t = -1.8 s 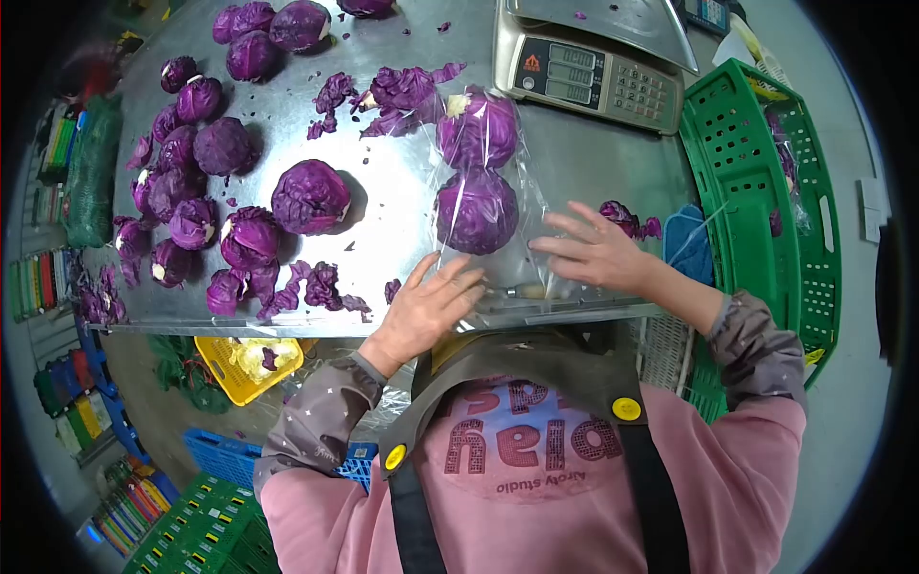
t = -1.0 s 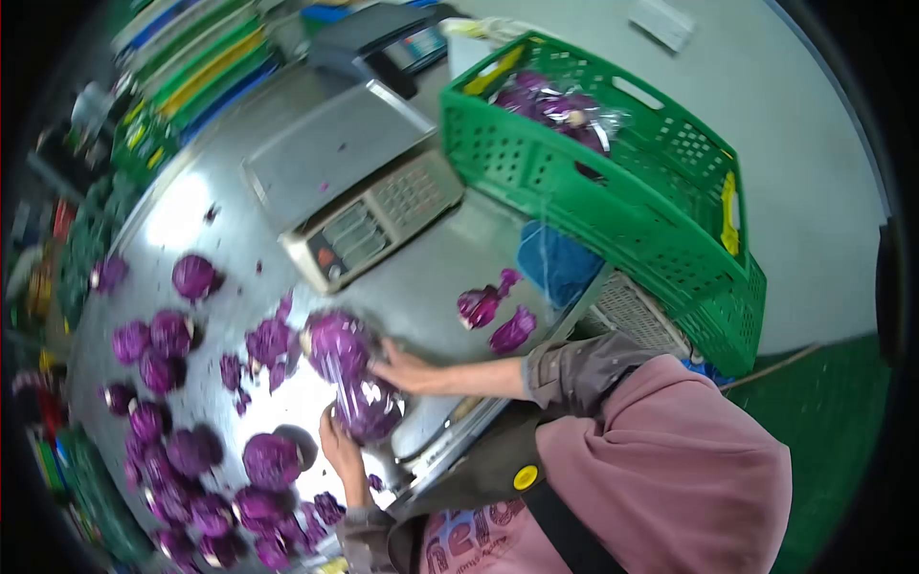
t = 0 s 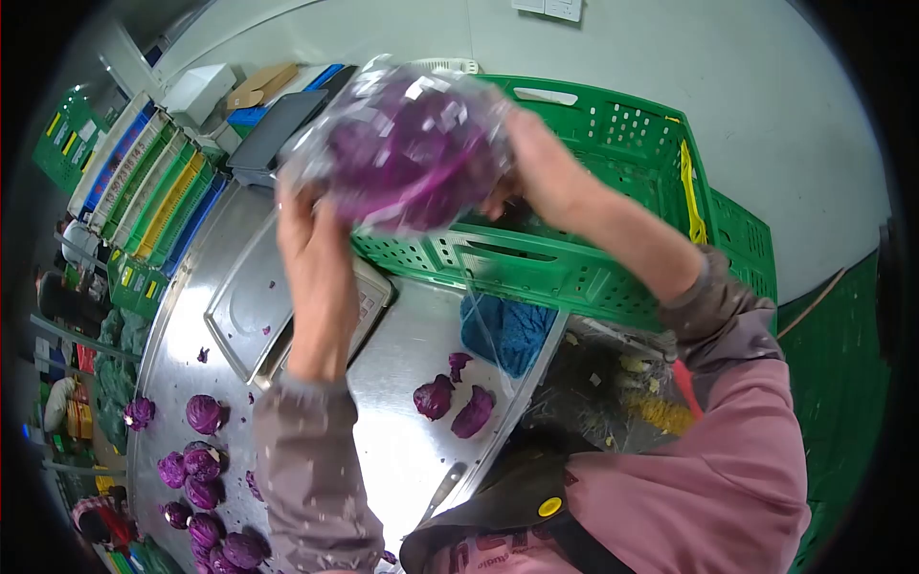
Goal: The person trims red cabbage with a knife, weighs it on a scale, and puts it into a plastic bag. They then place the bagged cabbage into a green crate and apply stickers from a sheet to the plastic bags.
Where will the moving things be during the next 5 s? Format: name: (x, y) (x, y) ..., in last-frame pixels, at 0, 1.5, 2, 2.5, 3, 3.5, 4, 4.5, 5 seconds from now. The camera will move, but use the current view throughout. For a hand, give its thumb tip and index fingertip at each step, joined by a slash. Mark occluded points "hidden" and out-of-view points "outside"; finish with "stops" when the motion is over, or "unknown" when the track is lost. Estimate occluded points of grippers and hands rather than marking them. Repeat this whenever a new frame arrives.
clear bag of two red cabbages: (405, 148) (537, 154) (537, 154) (537, 154) (537, 154) (537, 154) (537, 154) hidden hidden
green crate with yellow handles: (567, 201) (484, 227) (514, 188) (541, 163) (556, 135) (602, 196) stops
sheet of green stickers: (375, 122) (375, 122) (375, 122) (375, 122) (375, 122) (383, 125) (353, 167) (398, 376) hidden
left hand: (338, 195)/(329, 166) (362, 505)/(363, 498) (413, 414)/(402, 400) (521, 234)/(463, 245) (525, 204)/(492, 191) (393, 152)/(393, 145) (322, 199)/(315, 196) (397, 446)/(390, 436) unknown
right hand: (489, 101)/(449, 128) (453, 240)/(446, 202) (507, 252)/(508, 251) (599, 212)/(589, 217) (617, 165)/(609, 170) (628, 156)/(602, 205) (606, 281)/(599, 284) (568, 342)/(565, 342) (561, 294)/(542, 311)

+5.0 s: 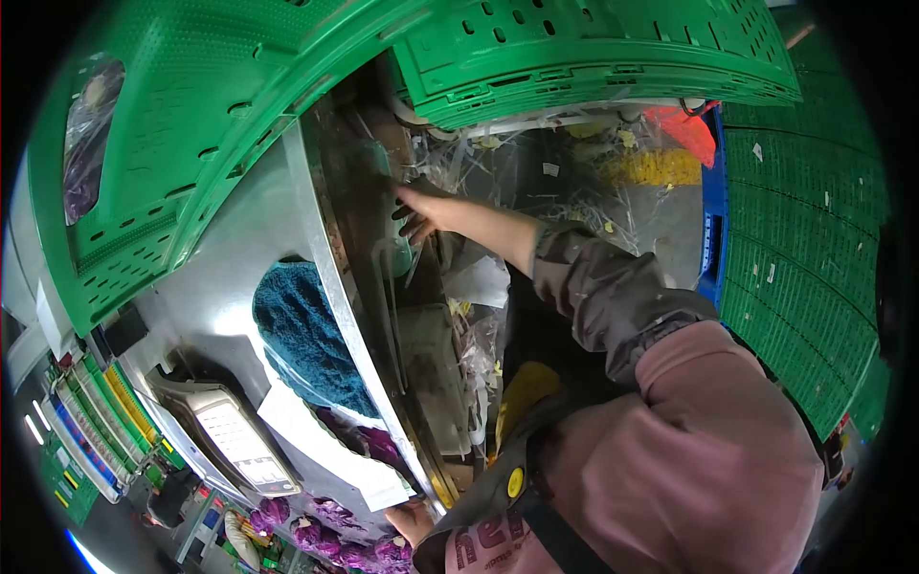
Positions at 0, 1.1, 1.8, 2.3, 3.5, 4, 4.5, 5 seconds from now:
sheet of green stickers: hidden (339, 455) (350, 510) (372, 553) outside (399, 563) outside (387, 561)
stack of clear plastic bags: (391, 215) (424, 201) (319, 523) (346, 375) (309, 441) stops
right hand: (384, 182)/(389, 206) (423, 166)/(414, 151) (214, 551)/(195, 531) (262, 349)/(261, 331) outside/(345, 569) (337, 549)/(342, 535) (365, 545)/(361, 541) (386, 495)/(375, 496)

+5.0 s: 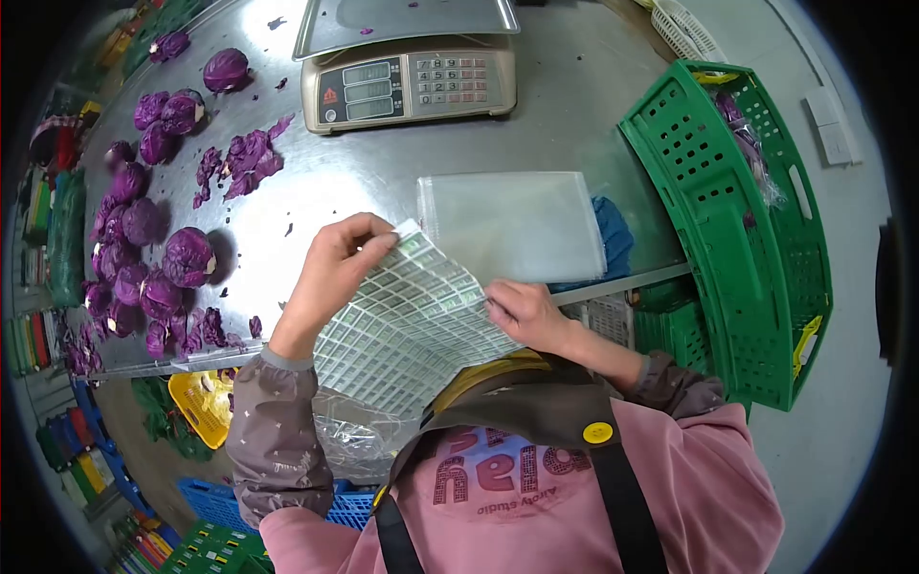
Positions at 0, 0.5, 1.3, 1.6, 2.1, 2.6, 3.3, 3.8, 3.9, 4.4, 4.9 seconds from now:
sheet of green stickers: (402, 323) (447, 328) (471, 317) (472, 314) (509, 299) (502, 306) (478, 314) (500, 303) (498, 305) (479, 302) (490, 310)
clear plastic bag: hidden hidden (514, 227) (514, 227) (520, 132) (511, 123) (511, 123) (511, 123) (511, 123) hidden hidden
clear plastic bag: hidden hidden hidden hidden hidden hidden (515, 226) (510, 224) (509, 136) (518, 122) (518, 122)
small green sticker: hidden (535, 252) (565, 192) (570, 132) (570, 132) (570, 132) (570, 132) (570, 132) (570, 132) hidden hidden
small green sticker: hidden hidden hidden hidden hidden (525, 267) (546, 201) (545, 203) (545, 203) (545, 203) hidden
left hand: (390, 244)/(394, 245) (492, 277)/(492, 283) (483, 284)/(485, 275) (486, 285)/(486, 277) (502, 258)/(504, 256) (507, 256)/(513, 236) (464, 269)/(470, 252) (478, 277)/(492, 260) (475, 274)/(490, 257) (491, 253)/(491, 241) (512, 276)/(513, 283)
right hand: (490, 310)/(487, 298) (505, 290)/(508, 260) (545, 202)/(555, 193) (577, 224)/(582, 203) (595, 120)/(592, 124) (539, 276)/(542, 260) (557, 193)/(562, 181) (573, 197)/(572, 198) (581, 144)/(579, 148) (514, 271)/(516, 263) (528, 291)/(529, 274)

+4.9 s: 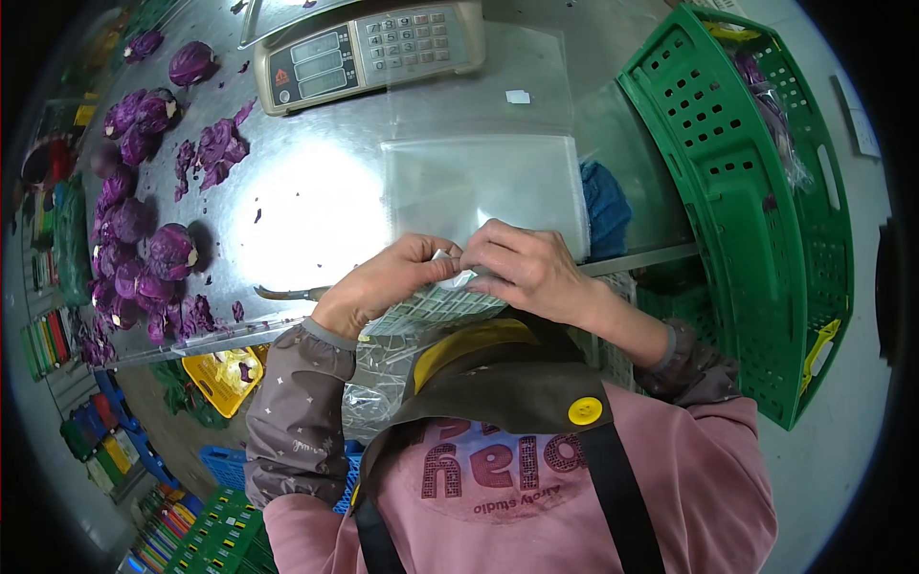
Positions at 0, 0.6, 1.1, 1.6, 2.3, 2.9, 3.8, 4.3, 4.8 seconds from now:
sheet of green stickers: (435, 306) (467, 287) (460, 288) (455, 282) (454, 290) (467, 279) (462, 288) (448, 294) (466, 285)
clear plastic bag: hidden (484, 197) (484, 197) (483, 77) (482, 78) (482, 78) hidden hidden hidden
clear plastic bag: hidden hidden hidden hidden hidden (485, 189) (491, 82) (483, 75) (483, 75)
small green sticker: (467, 274) (510, 199) (523, 172) (523, 172) hidden hidden hidden hidden hidden
small green sticker: hidden hidden hidden hidden (474, 258) (523, 176) (534, 113) hidden hidden
left hand: (463, 266)/(469, 271) (443, 236)/(443, 238) (440, 239)/(437, 243) (441, 241)/(435, 251) (460, 265)/(463, 245) (450, 244)/(452, 233) (461, 262)/(467, 262) (471, 261)/(480, 259) (447, 247)/(453, 242)
right hand: (478, 284)/(477, 266) (514, 200)/(523, 193) (555, 211)/(561, 189) (588, 54)/(586, 58) (480, 267)/(469, 240) (521, 171)/(530, 168) (579, 75)/(583, 77) (493, 275)/(495, 259) (527, 165)/(539, 156)

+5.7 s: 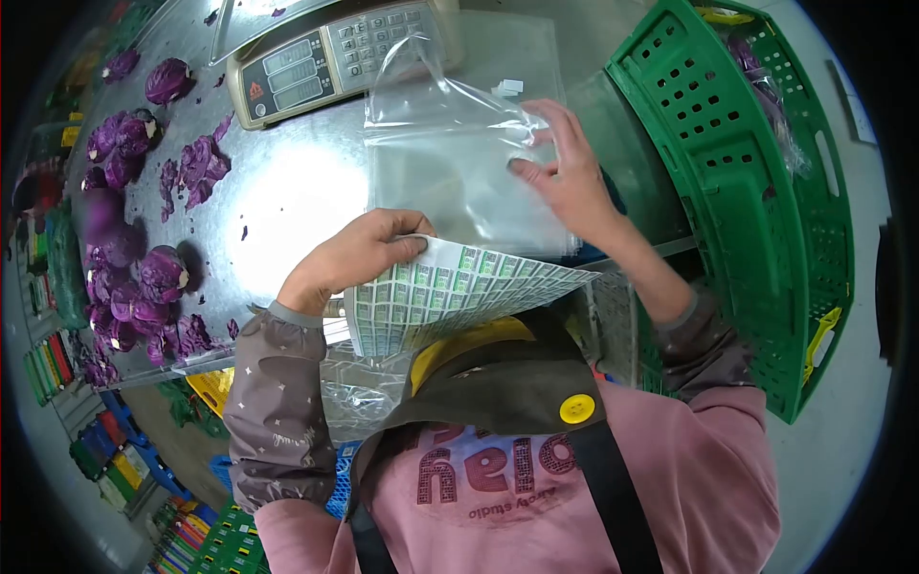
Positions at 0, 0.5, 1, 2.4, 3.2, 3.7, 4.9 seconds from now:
sheet of green stickers: (452, 290) (455, 285) (443, 300) (462, 304) (460, 297) (477, 288) (461, 302)
clear plastic bag: (457, 115) (467, 95) (467, 95) (467, 95) hidden hidden hidden
clear plastic bag: hidden hidden hidden (476, 189) (468, 69) (468, 69) hidden
left hand: (422, 249)/(430, 248) (423, 240)/(429, 237) (463, 272)/(463, 261) (477, 282)/(475, 283) (474, 270)/(488, 268) (452, 260)/(455, 252) (477, 274)/(490, 275)
right hand: (510, 162)/(528, 109) (503, 235)/(486, 201) (488, 274)/(478, 248) (538, 144)/(534, 143) (513, 275)/(505, 271) (539, 159)/(549, 144) (510, 276)/(510, 272)

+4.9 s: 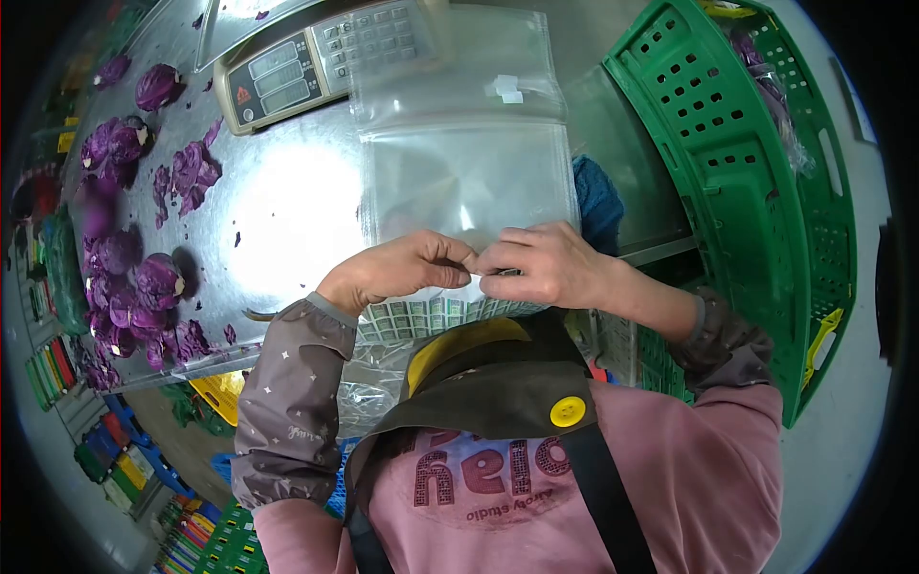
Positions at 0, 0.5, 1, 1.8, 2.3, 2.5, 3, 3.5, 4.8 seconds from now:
sheet of green stickers: (452, 311) (467, 291) (456, 302) (464, 301) (467, 302) (462, 293) (459, 287) (467, 296) (449, 291)
clear plastic bag: hidden (472, 187) (467, 188) (463, 65) (463, 65) (463, 65) (463, 65) (463, 65) hidden
clear plastic bag: hidden hidden hidden hidden hidden hidden (467, 185) (470, 187) (465, 64)
left hand: (468, 282)/(482, 282) (443, 254)/(447, 247) (445, 281)/(454, 280) (481, 264)/(484, 257) (486, 269)/(495, 265) (467, 243)/(474, 239) (455, 238)/(461, 229) (477, 258)/(479, 262) (453, 238)/(454, 232)
right hand: (503, 284)/(502, 280) (525, 153)/(535, 139) (539, 172)/(540, 168) (512, 261)/(493, 230) (517, 268)/(517, 259) (511, 246)/(514, 237) (540, 140)/(554, 127) (544, 173)/(548, 171) (509, 152)/(524, 136)

